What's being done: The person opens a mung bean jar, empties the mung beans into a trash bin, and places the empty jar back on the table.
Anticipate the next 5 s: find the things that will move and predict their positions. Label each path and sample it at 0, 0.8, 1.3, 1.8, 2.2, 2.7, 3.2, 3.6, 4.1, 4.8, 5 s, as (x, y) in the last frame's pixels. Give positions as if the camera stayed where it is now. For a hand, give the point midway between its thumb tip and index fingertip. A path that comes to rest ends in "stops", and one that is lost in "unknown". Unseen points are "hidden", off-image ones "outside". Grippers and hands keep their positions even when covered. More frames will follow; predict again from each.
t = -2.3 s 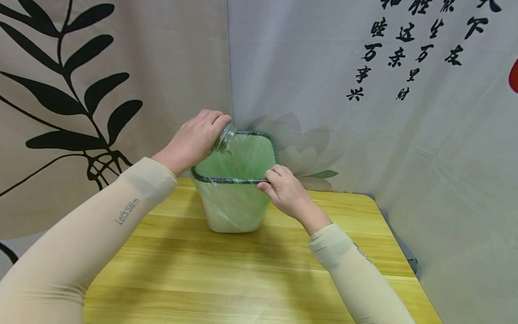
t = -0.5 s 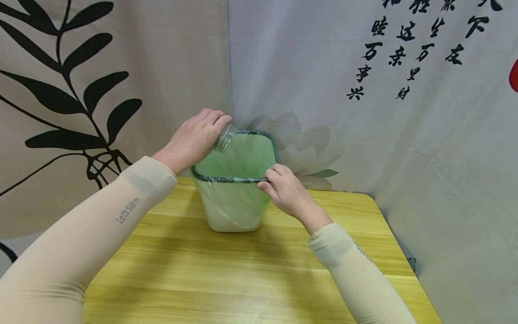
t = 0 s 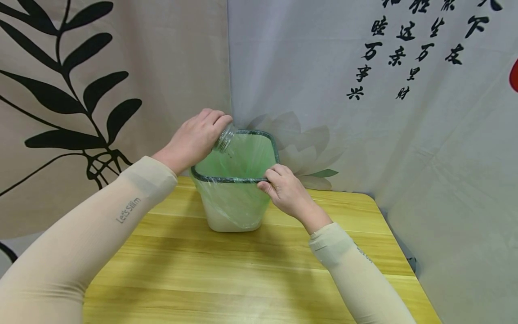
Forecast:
left hand: (216, 125) (219, 128) (220, 128) (220, 129) (221, 130) (222, 130) (222, 129) (222, 130) (224, 135) (228, 141) (230, 144)

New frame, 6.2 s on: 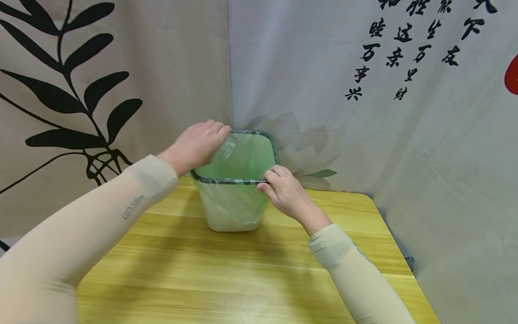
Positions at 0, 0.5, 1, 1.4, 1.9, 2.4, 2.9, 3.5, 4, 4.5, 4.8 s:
clear plastic jar: (221, 146) (219, 143) (218, 131) (219, 129) (217, 128) (213, 127) (209, 127) (206, 128) (193, 133) (185, 141) (181, 148)
left hand: (214, 138) (215, 143) (217, 133) (218, 132) (221, 131) (217, 127) (214, 128) (211, 129) (200, 133) (194, 140) (191, 146)
right hand: (258, 189) (258, 189) (258, 189) (258, 189) (259, 189) (257, 187) (255, 175) (270, 180) (278, 194) (282, 203) (285, 207)

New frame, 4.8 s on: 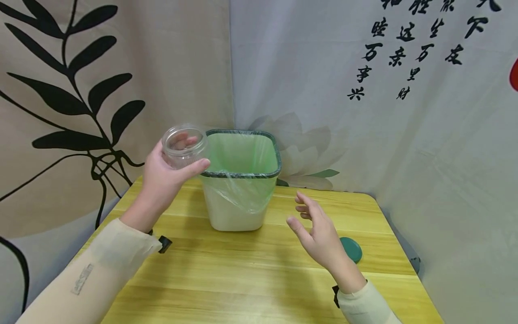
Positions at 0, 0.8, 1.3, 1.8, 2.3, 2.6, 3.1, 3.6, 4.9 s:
clear plastic jar: (185, 148) (182, 166) (186, 186) (194, 204) (203, 216) (206, 225) (217, 240) (231, 249) (256, 246)
left hand: (195, 147) (191, 164) (194, 184) (202, 201) (209, 215) (212, 222) (221, 239) (235, 249) (257, 247)
right hand: (288, 207) (292, 214) (292, 219) (294, 223) (299, 230) (298, 234) (295, 242) (292, 251) (298, 260)

